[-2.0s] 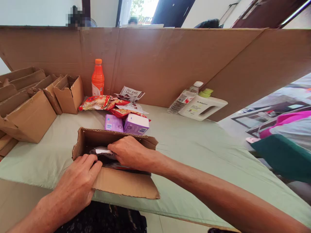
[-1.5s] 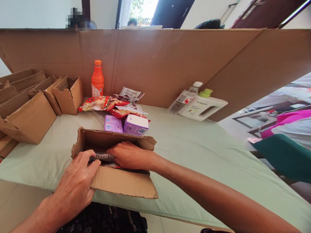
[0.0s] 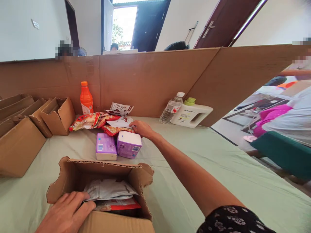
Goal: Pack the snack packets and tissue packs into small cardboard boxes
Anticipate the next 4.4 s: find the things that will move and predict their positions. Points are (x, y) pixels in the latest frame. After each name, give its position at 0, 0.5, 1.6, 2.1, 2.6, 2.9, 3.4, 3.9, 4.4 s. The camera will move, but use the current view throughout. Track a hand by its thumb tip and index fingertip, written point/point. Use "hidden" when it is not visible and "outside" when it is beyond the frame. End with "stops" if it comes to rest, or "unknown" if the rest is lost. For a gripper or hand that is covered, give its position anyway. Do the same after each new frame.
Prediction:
small cardboard box with tape: (105, 203) (103, 204) (108, 213) (106, 215) (105, 192) (104, 195) (105, 211) stops
white Super Meal snack packet: (109, 191) (109, 191) (113, 206) (113, 206) (112, 206) (112, 206) (111, 206) (106, 204) (100, 203)
white Super Meal snack packet: (121, 122) (131, 118) (106, 176) (104, 181) (105, 221) (121, 228) (138, 190) (92, 193) (95, 186)
right hand: (128, 128)/(129, 125) (146, 113)/(140, 114) (137, 167)/(135, 164) (136, 183)/(132, 182) (136, 212)/(125, 209) (141, 214)/(123, 222) (135, 191)/(122, 188) (112, 198)/(100, 197) (118, 194)/(107, 178)

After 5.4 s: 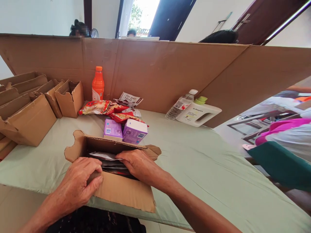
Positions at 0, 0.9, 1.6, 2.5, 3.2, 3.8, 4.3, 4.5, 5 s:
small cardboard box with tape: (114, 170) (113, 170) (112, 169) (114, 169) (114, 169) (113, 167) (114, 169) (115, 166) (114, 155)
white Super Meal snack packet: (112, 164) (110, 164) (114, 163) (109, 156) (111, 156) (109, 157) (112, 158) (113, 159) (112, 156)
white Super Meal snack packet: (104, 156) (104, 156) (104, 156) (109, 146) (109, 148) (106, 151) (109, 152) (111, 152) (112, 150)
left hand: (99, 175)/(100, 176) (98, 176)/(101, 177) (97, 175)/(101, 176) (96, 174)/(104, 173) (97, 173)/(104, 172) (97, 173)/(102, 169) (98, 186)/(102, 171) (97, 193)/(103, 172) (96, 162)/(100, 142)
right hand: (123, 159)/(115, 163) (117, 154)/(109, 140) (127, 179)/(120, 178) (129, 156)/(117, 151) (129, 154)/(120, 154) (123, 151)/(119, 154) (137, 158)/(126, 156) (146, 165)/(135, 161) (150, 167)/(136, 152)

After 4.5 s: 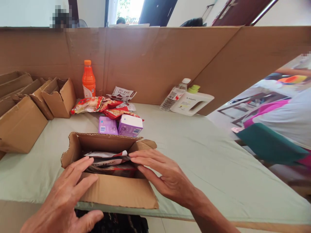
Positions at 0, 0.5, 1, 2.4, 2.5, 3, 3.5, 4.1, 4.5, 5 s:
small cardboard box with tape: (110, 170) (107, 159) (110, 157) (108, 157) (107, 157) (107, 159) (107, 159) (108, 159) (108, 159) (113, 160)
left hand: (93, 202)/(98, 178) (89, 169)/(91, 146) (100, 165)/(103, 156) (102, 172)/(104, 160) (102, 172)/(104, 159) (63, 177)/(49, 162) (78, 156)/(73, 142) (87, 162)/(85, 147) (88, 164)/(88, 148) (88, 163)/(90, 147)
right hand: (143, 165)/(130, 163) (146, 170)/(131, 154) (131, 153)/(124, 150) (116, 168)/(109, 158) (115, 168)/(108, 158) (115, 167)/(108, 158) (116, 166)/(107, 158) (116, 166)/(107, 157) (116, 166)/(107, 157) (158, 156)/(158, 145)

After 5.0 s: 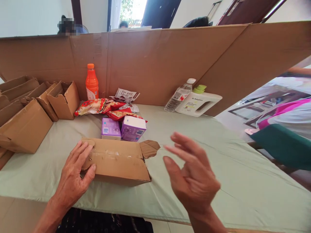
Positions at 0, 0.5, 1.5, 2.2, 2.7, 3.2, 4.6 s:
small cardboard box with tape: (116, 161) (118, 160) (109, 175) (109, 159) (114, 159) (113, 160) (112, 157)
left hand: (91, 164)/(93, 147) (91, 164)/(94, 150) (81, 170)/(74, 147) (80, 187)/(87, 162) (80, 175)/(88, 168) (80, 175)/(87, 169) (85, 160)/(90, 151)
right hand: (160, 157)/(160, 146) (149, 152)/(148, 140) (116, 174)/(108, 162) (139, 142)/(132, 133) (148, 146)/(143, 144) (153, 151)/(148, 145) (138, 164)/(128, 162)

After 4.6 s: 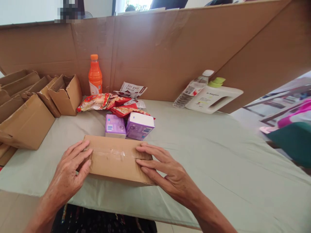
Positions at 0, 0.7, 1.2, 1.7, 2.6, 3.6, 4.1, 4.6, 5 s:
small cardboard box with tape: (118, 159) (100, 156) (109, 157) hidden (303, 113) (265, 119) stops
small cardboard box with torn flaps: (25, 123) (25, 123) (25, 123) (25, 123) (25, 123) (25, 123) (10, 130) (39, 139) (121, 163)
left hand: (88, 160)/(93, 150) (88, 157)/(96, 151) (81, 166)/(84, 148) (148, 183)/(156, 160) (256, 111)/(259, 101) (197, 183)/(201, 171) (59, 128)/(60, 119) (23, 143)/(26, 139) (90, 183)/(100, 196)
right hand: (145, 165)/(134, 162) (137, 162)/(140, 142) (134, 157)/(139, 134) (243, 185)/(227, 155) outside unknown

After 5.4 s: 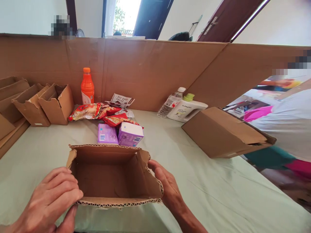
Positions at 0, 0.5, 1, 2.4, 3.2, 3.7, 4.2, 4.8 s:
small cardboard box with torn flaps: (113, 176) (115, 179) hidden (107, 179) hidden hidden hidden (119, 181)
purple tissue pack: (130, 134) (127, 132) (153, 134) (89, 176) (95, 180) stops
left hand: (69, 197)/(85, 197) (80, 200)/(96, 209) unknown
right hand: (152, 167)/(139, 160) (125, 136)/(124, 123) (154, 137)/(158, 121) (86, 193)/(84, 174) (109, 145)/(102, 129) (106, 138)/(105, 127) (105, 138)/(105, 129) (113, 139)/(112, 128)

